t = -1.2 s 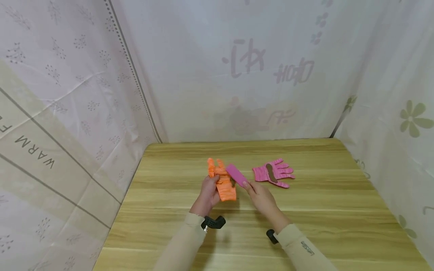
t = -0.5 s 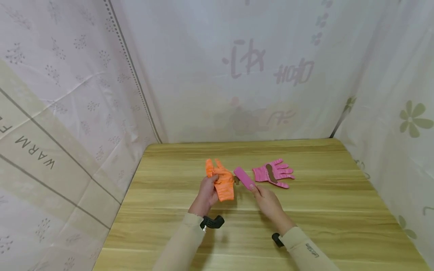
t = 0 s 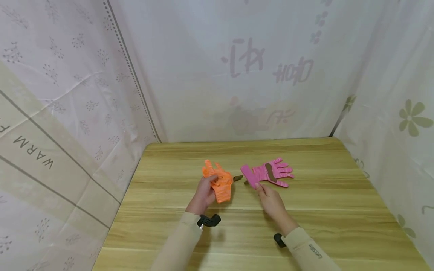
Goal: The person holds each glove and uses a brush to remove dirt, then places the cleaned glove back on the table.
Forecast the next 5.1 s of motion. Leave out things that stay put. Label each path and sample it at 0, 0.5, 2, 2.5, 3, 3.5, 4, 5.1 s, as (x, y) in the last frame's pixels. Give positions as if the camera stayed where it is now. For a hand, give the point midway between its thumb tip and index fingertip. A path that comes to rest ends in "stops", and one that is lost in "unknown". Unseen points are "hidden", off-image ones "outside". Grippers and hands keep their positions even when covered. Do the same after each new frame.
pink cleaning brush: (251, 178) (257, 178) (262, 181) (271, 182) (278, 181) (283, 181) (286, 179) (287, 180)
left hand: (226, 172) (221, 178) (213, 176) (238, 173) (257, 172) (264, 171) (268, 170) (274, 171)
right hand: (264, 186) (270, 185) (275, 194) (283, 191) (290, 192) (293, 191) stops

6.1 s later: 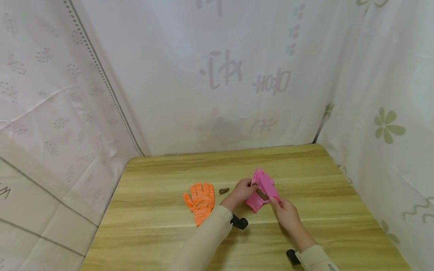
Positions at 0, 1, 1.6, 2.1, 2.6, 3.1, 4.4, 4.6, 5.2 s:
pink knit glove: (258, 192) (245, 196) (236, 192) (235, 191) (231, 190) (229, 192) (224, 192) stops
pink cleaning brush: (269, 189) (249, 190) (243, 187) (230, 184) (234, 187) (236, 184) (234, 183) (228, 188) (228, 186)
left hand: (264, 187) (247, 184) (236, 183) (236, 183) (233, 179) (229, 183) stops
right hand: (279, 202) (259, 200) (253, 198) (240, 195) (245, 198) (247, 197) (244, 198) (240, 199) (239, 198)

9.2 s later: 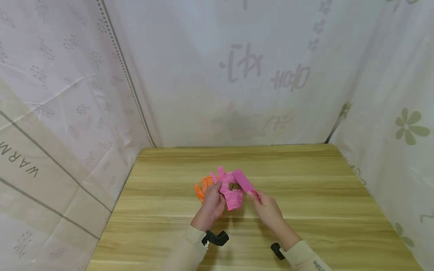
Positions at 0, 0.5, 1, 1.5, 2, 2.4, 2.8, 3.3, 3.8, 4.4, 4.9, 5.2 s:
pink knit glove: (229, 190) (230, 191) (228, 190) (227, 189) (229, 188) (224, 185) (229, 188) (227, 187) stops
pink cleaning brush: (245, 184) (234, 184) (238, 186) (242, 186) (235, 185) (245, 185) (235, 184) (246, 185) (239, 185) (248, 185) (240, 184) (246, 185)
right hand: (257, 196) (246, 195) (250, 197) (253, 197) (249, 197) (256, 197) (249, 197) (257, 197) (251, 196) (258, 196) (251, 196) (258, 196)

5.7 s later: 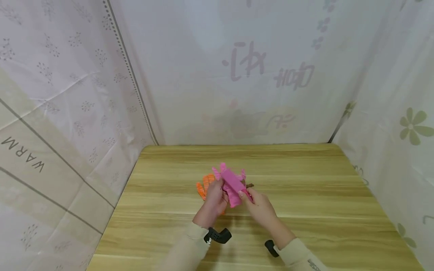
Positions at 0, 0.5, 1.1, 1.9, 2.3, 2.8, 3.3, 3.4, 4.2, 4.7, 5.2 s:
pink cleaning brush: (236, 183) (242, 186) (246, 183) (237, 185) (242, 187) (244, 181) (242, 185) (242, 185) (249, 180) (236, 186) (243, 186)
left hand: (233, 175) (232, 176) (230, 175) (240, 181) (235, 180) (232, 178) stops
right hand: (250, 196) (254, 197) (257, 196) (250, 197) (254, 198) (255, 194) (252, 196) (253, 195) (259, 195) (249, 197) (255, 197)

